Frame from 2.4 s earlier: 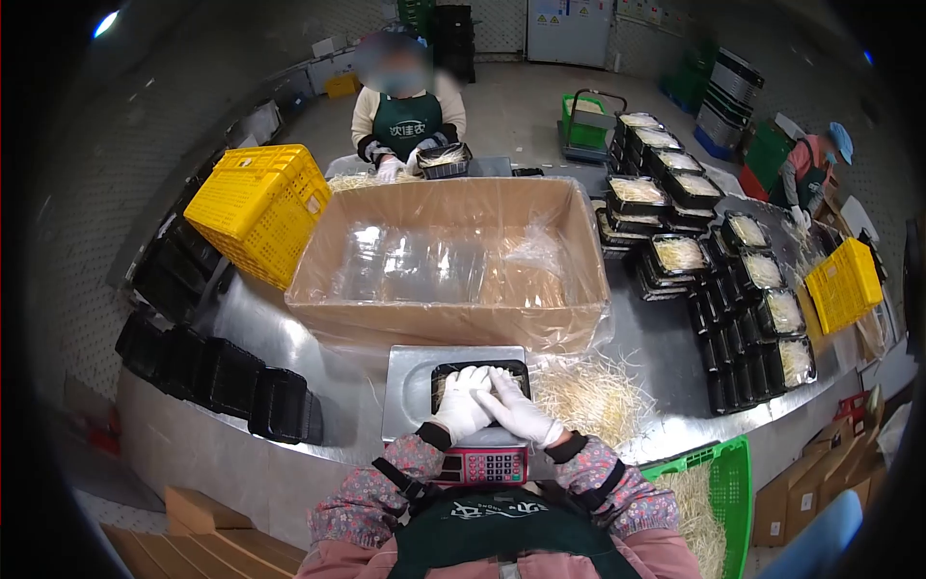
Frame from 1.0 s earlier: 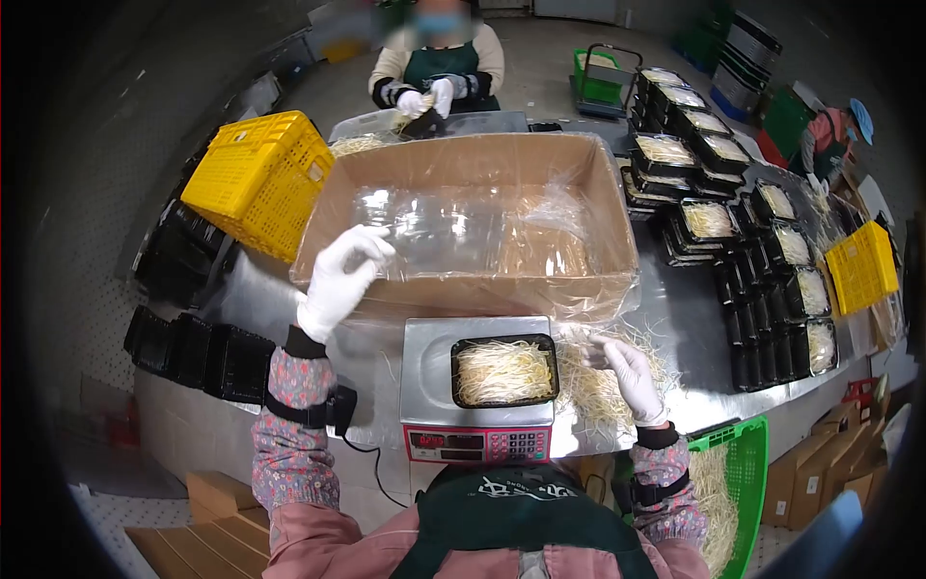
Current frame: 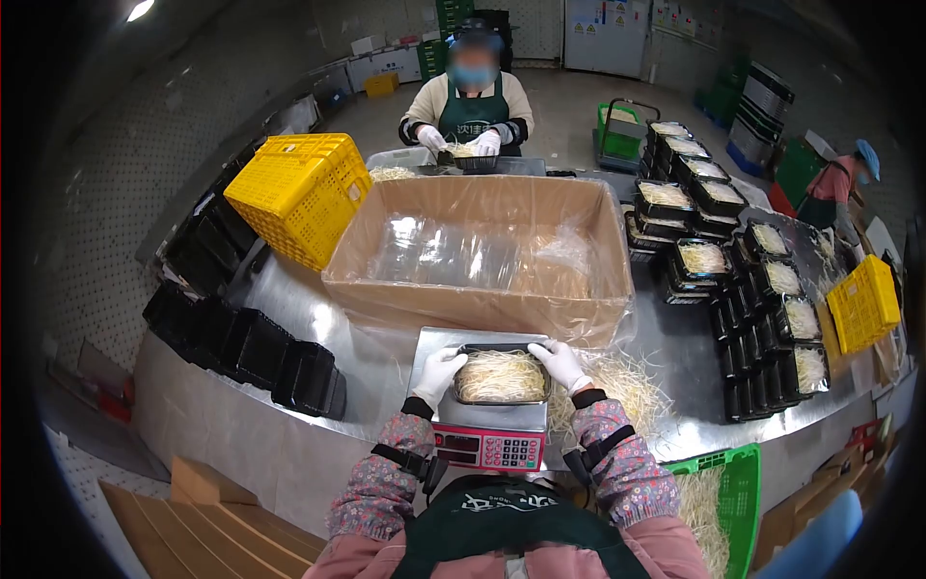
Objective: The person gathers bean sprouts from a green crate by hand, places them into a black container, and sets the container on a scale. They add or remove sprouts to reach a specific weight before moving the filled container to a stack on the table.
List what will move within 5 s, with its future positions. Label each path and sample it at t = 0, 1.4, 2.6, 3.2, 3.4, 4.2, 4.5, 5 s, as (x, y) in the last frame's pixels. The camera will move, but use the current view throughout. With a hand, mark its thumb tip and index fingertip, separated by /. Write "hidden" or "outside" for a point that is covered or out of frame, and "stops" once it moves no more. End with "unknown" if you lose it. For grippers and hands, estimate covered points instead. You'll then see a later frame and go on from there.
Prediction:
black plastic container: (501, 376) (713, 229) (712, 248) stops
clear plastic lid: (501, 372) (714, 225) (714, 244) stops
black plastic container: (304, 376) hidden (305, 372) (633, 378) (631, 376) stops
bunch of bean sprouts: hidden hidden hidden hidden hidden (675, 506) (674, 504) (753, 518)
left hand: (465, 357)/(466, 352) (474, 360)/(472, 347) (311, 380)/(302, 389) (605, 402)/(614, 401) (609, 392)/(617, 390) (603, 452)/(607, 446) (634, 451)/(640, 445) (705, 451)/(711, 449)
right hand: (529, 345)/(530, 345) (726, 237)/(729, 243) (692, 344)/(685, 333) (745, 542)/(745, 534) outside (642, 510)/(658, 502) (645, 509)/(657, 502) (741, 530)/(753, 521)

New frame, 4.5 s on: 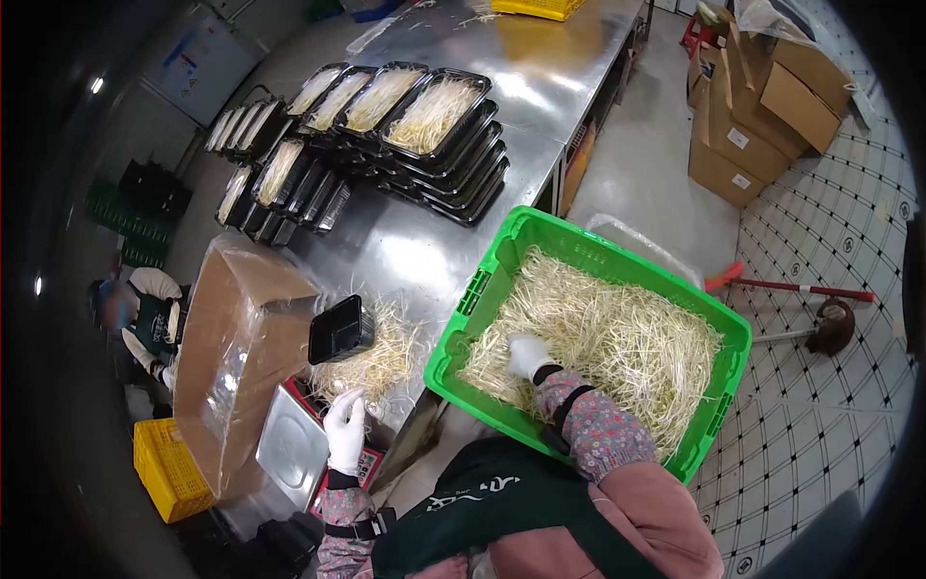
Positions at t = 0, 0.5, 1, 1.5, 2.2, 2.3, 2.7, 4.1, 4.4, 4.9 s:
bunch of bean sprouts: (532, 330) (581, 289) (662, 366) (651, 370) (685, 372) (672, 383) (689, 361) (698, 374) (663, 377) (668, 365)
left hand: (358, 404)/(360, 393) (402, 335)/(409, 323) (572, 354)/(580, 327) (613, 334)/(623, 312) (665, 375)/(668, 341) (654, 367)/(659, 333) (671, 395)/(671, 360) (586, 399)/(595, 389) (626, 392)/(657, 368) (642, 366)/(666, 324)
right hand: (508, 367)/(515, 348) (576, 321)/(591, 286) (690, 412)/(705, 398) (680, 399)/(708, 386) (691, 391)/(711, 372) (689, 397)/(700, 380) (699, 377)/(709, 355) (705, 400)/(718, 381) (665, 380)/(692, 340) (668, 393)/(698, 351)

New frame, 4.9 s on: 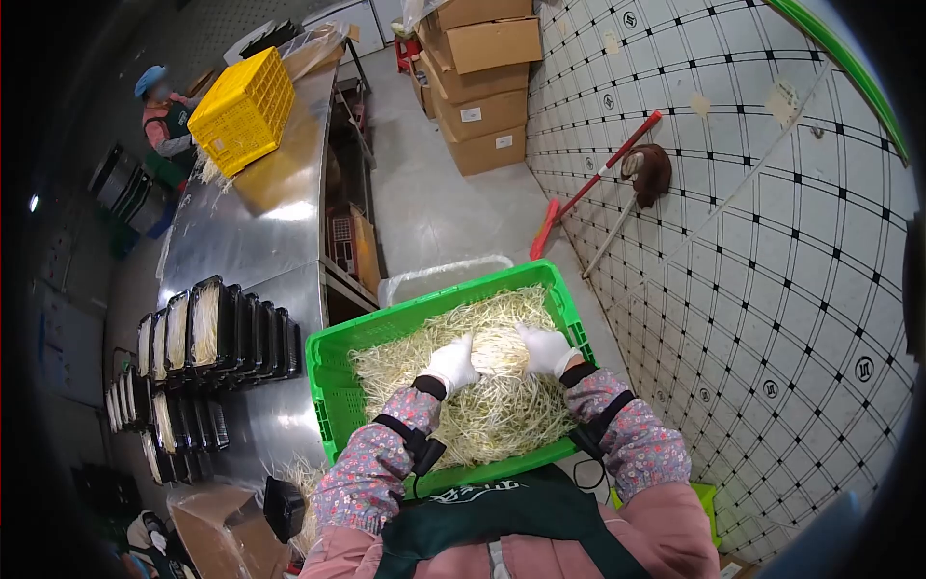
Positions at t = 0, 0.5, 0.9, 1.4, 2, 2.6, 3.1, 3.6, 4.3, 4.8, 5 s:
black plastic container: (284, 507) (284, 507) (284, 507) (284, 507) (284, 507) (287, 502) (263, 506) outside outside stops
bunch of bean sprouts: (499, 352) (484, 383) (510, 355) (489, 362) (495, 335) (489, 333) (367, 421) outside outside outside outside
left hand: (478, 372)/(469, 327) (456, 414)/(438, 393) (473, 385)/(491, 352) (459, 391)/(440, 369) (268, 470)/(250, 469) (275, 524)/(282, 524) (253, 532)/(230, 533) outside outside outside outside
right hand: (523, 369)/(517, 319) (530, 347)/(527, 341) (510, 340)/(513, 318) (474, 371)/(490, 320) (495, 368)/(493, 312) (497, 360)/(491, 325) (386, 439)/(362, 416) outside outside outside outside/(264, 574)

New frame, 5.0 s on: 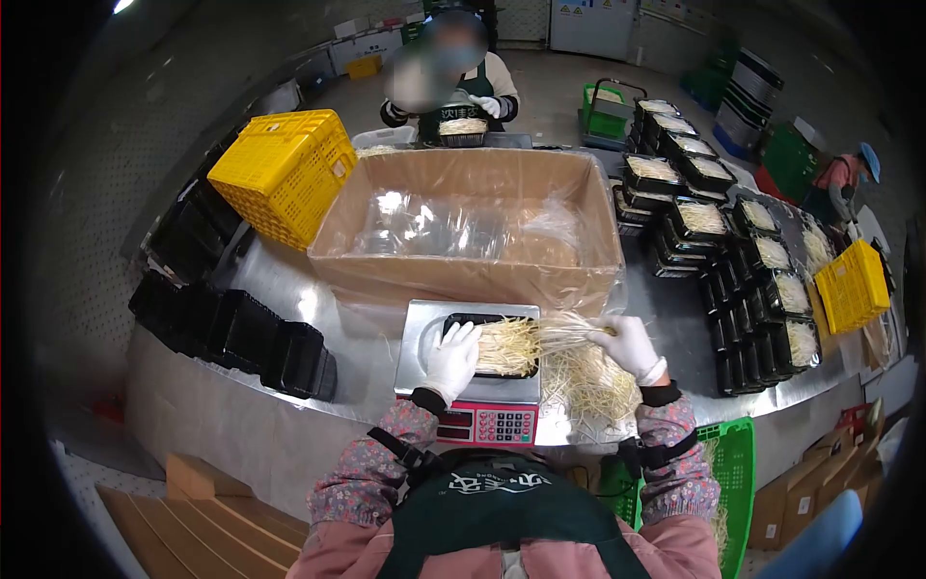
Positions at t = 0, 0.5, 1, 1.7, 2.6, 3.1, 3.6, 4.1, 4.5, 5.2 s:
small tuft of bean sprouts: (570, 331) (593, 349) hidden hidden hidden hidden hidden hidden hidden hidden
left hand: (475, 347)/(477, 331) (424, 324)/(426, 305) (473, 347)/(475, 329) (508, 354)/(509, 327) (480, 353)/(464, 306) (491, 353)/(496, 328) (499, 359)/(492, 329) (427, 329)/(433, 308) (423, 326)/(430, 306) (495, 362)/(500, 331)
right hand: (591, 337)/(594, 325) (600, 359)/(618, 327) (535, 335)/(536, 329) (545, 346)/(551, 342) (518, 330)/(523, 309) (481, 347)/(508, 317) (592, 371)/(606, 358) (546, 323)/(548, 316) (522, 323)/(523, 300) (545, 348)/(548, 345)

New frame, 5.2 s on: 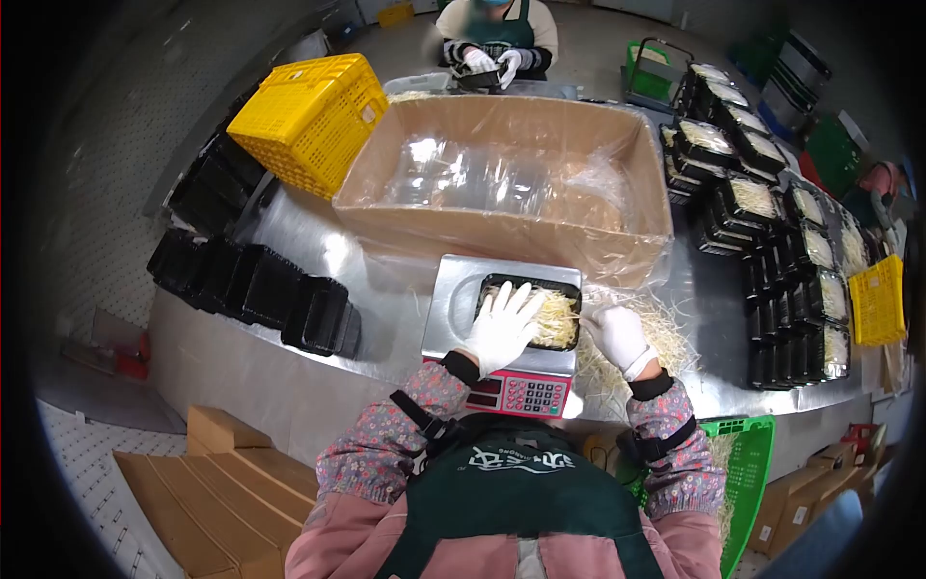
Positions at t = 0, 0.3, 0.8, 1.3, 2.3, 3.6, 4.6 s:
clear plastic lid: hidden hidden hidden hidden (441, 162) (454, 261) (537, 286)
left hand: (530, 330)/(539, 296) (514, 310)/(516, 278) (543, 322)/(544, 293) (494, 188)/(483, 159) (409, 169)/(419, 163) (404, 292)/(409, 282) (478, 297)/(480, 276)
right hand: (586, 320)/(589, 316) (644, 321)/(656, 303) (519, 312)/(544, 289) (612, 307)/(625, 274) (554, 306)/(561, 280) (564, 256)/(545, 260) (594, 281)/(583, 274)

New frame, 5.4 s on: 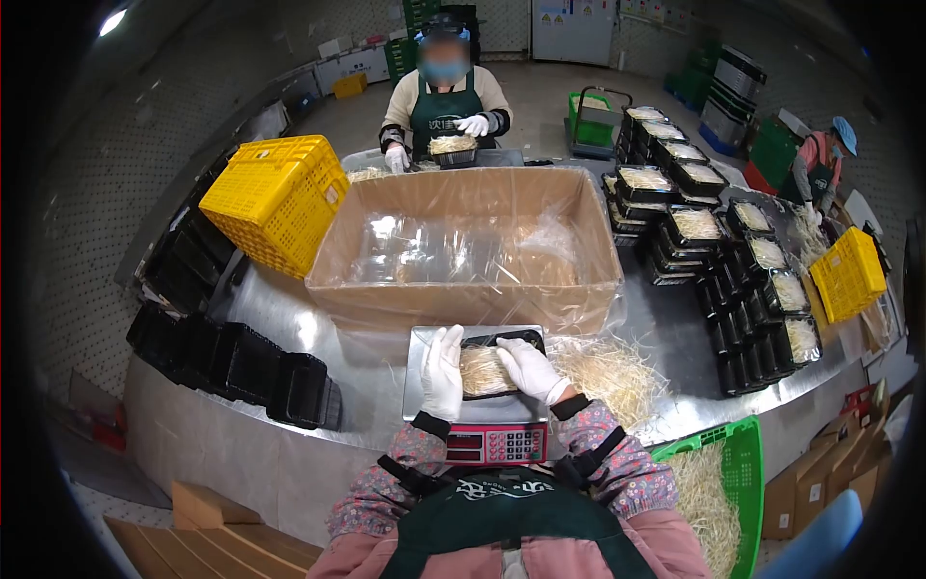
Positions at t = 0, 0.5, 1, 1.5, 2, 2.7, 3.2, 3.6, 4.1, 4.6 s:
black plastic container: (496, 365) (498, 364) (498, 367) (500, 368) (561, 376) (705, 212) stops
bunch of bean sprouts: (489, 369) (498, 365) (498, 368) (500, 369) (562, 376) (706, 209) stops
clear plastic lid: (496, 362) (498, 361) (498, 364) (501, 365) (565, 373) (706, 208) stops
black plastic container: (299, 389) (299, 389) (299, 389) (299, 389) (299, 389) (299, 389) (299, 389) (296, 386) (556, 330) (646, 374)
left hand: (434, 341)/(443, 329) (460, 389)/(451, 355) (458, 349)/(460, 348) (465, 394)/(460, 393) (511, 372)/(507, 356) (457, 360)/(454, 353) (326, 380)/(282, 372) (309, 394)/(301, 396) (536, 369)/(547, 356) (629, 395)/(647, 377)
right hand: (501, 355)/(500, 341) (539, 361)/(536, 333) (526, 332)/(523, 332) (539, 379)/(549, 378) (580, 366)/(582, 352) (713, 216)/(714, 221) (714, 279)/(706, 271) (661, 298)/(652, 294) (706, 439)/(702, 432) outside

